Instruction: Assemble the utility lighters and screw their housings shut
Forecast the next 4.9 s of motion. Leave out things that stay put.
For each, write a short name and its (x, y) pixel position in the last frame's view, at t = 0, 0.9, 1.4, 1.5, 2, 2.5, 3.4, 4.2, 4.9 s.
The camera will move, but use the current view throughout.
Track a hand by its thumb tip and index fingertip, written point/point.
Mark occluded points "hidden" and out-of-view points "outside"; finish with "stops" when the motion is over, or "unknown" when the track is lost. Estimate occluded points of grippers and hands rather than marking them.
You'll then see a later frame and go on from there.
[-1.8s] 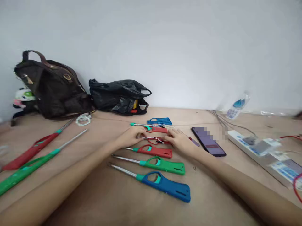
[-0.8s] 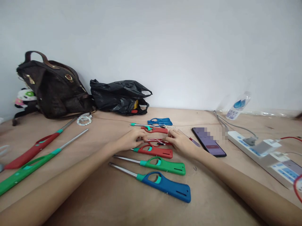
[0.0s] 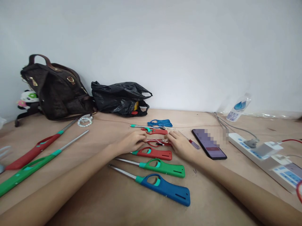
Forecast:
left hand: (144, 141)/(144, 146) (149, 139)/(153, 141) (150, 139)/(151, 143) (149, 139)/(151, 143) (150, 139)/(152, 143) (150, 140)/(152, 141) (149, 142)/(155, 142) (151, 141)/(156, 143) (148, 133)/(151, 135)
right hand: (169, 142)/(164, 140) (163, 144)/(159, 143) (163, 143)/(159, 142) (163, 143)/(160, 143) (163, 142)/(160, 143) (163, 141)/(160, 144) (166, 141)/(162, 143) (168, 140)/(165, 143) (164, 141)/(164, 145)

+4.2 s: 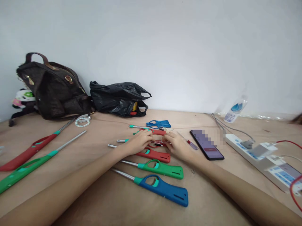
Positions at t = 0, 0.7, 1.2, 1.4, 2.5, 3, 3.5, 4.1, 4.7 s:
teal trigger piece: hidden hidden (138, 133) (141, 132) (150, 135) (152, 135) (152, 143) (153, 142) (155, 142)
left hand: (150, 141)/(155, 143) (147, 134)/(150, 135) (135, 133)/(140, 134) (140, 134)/(144, 133) (152, 134)/(154, 132) (154, 136)/(154, 133) (151, 143)/(153, 145) (149, 142)/(154, 142) (153, 141)/(155, 142)

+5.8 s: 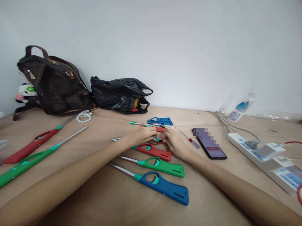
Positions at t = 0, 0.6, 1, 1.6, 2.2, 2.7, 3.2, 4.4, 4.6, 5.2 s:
red housing cover: (158, 129) (158, 129) (158, 129) (158, 129) (158, 129) (155, 129) (155, 129) (160, 139) stops
teal trigger piece: (148, 127) (148, 127) (148, 127) (148, 127) (148, 127) (147, 128) (131, 127) stops
left hand: (156, 138)/(157, 139) (152, 138)/(155, 140) (149, 137)/(155, 141) (147, 140)/(156, 143) (139, 130)/(143, 130) (146, 125)/(151, 126) (131, 125)/(133, 125) (144, 138)/(146, 140) stops
right hand: (165, 139)/(165, 142) (165, 140)/(165, 143) (166, 141)/(165, 142) (164, 142)/(165, 146) (167, 130)/(164, 132) (161, 132)/(160, 130) (163, 131)/(162, 130) (168, 142)/(166, 140) (168, 143)/(166, 141) (169, 143)/(169, 140)

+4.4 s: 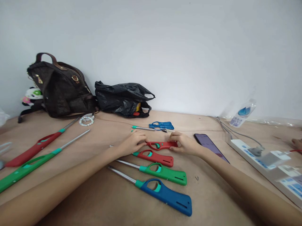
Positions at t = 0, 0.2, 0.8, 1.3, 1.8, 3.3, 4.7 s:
left hand: (146, 143)/(148, 145) (147, 143)/(147, 146) (146, 143)/(148, 145) (148, 138)/(152, 140) (154, 138)/(158, 138) (155, 146)/(150, 150) (161, 148)/(167, 141)
right hand: (171, 148)/(168, 145) (170, 148)/(168, 146) (172, 149)/(171, 146) (166, 150)/(166, 144) (159, 142)/(158, 142) (167, 147)/(164, 150) (200, 177)/(200, 180)

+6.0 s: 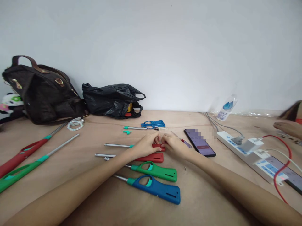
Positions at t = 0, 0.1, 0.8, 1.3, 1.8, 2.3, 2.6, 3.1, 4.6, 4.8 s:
small screwdriver with red-purple handle: (184, 141) (184, 141) (182, 141) (173, 129) (169, 132) (167, 130) (166, 131) (166, 132) (167, 134) (168, 134)
right hand: (163, 144)/(162, 146) (163, 145)/(162, 146) (187, 142)/(189, 143) (176, 121)/(176, 121) (170, 126)/(170, 126) (163, 128)/(165, 127) (163, 126)/(166, 130) (163, 131)/(165, 131) (164, 133)/(166, 131) (166, 133)/(171, 133)

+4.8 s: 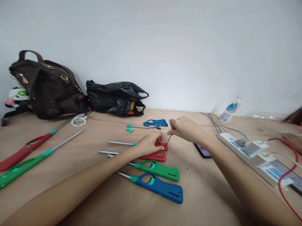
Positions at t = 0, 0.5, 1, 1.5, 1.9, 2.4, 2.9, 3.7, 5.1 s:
small screwdriver with red-purple handle: (172, 133) (171, 134) (171, 133) (170, 134) (171, 134) (171, 135) (169, 134) (180, 120) (189, 146)
left hand: (163, 149)/(162, 144) (163, 148)/(161, 144) (164, 149)/(162, 144) (163, 149)/(162, 144) (163, 149)/(162, 144) (163, 149)/(161, 144) (163, 148)/(163, 145) (164, 149)/(161, 145) (147, 129)/(148, 129)
right hand: (169, 132)/(174, 132) (167, 130)/(172, 132) (170, 134)/(167, 132) (169, 134)/(172, 136) (170, 132)/(175, 134) (169, 134)/(176, 134) (171, 135)/(170, 137) (177, 119)/(179, 122) (166, 130)/(165, 132)

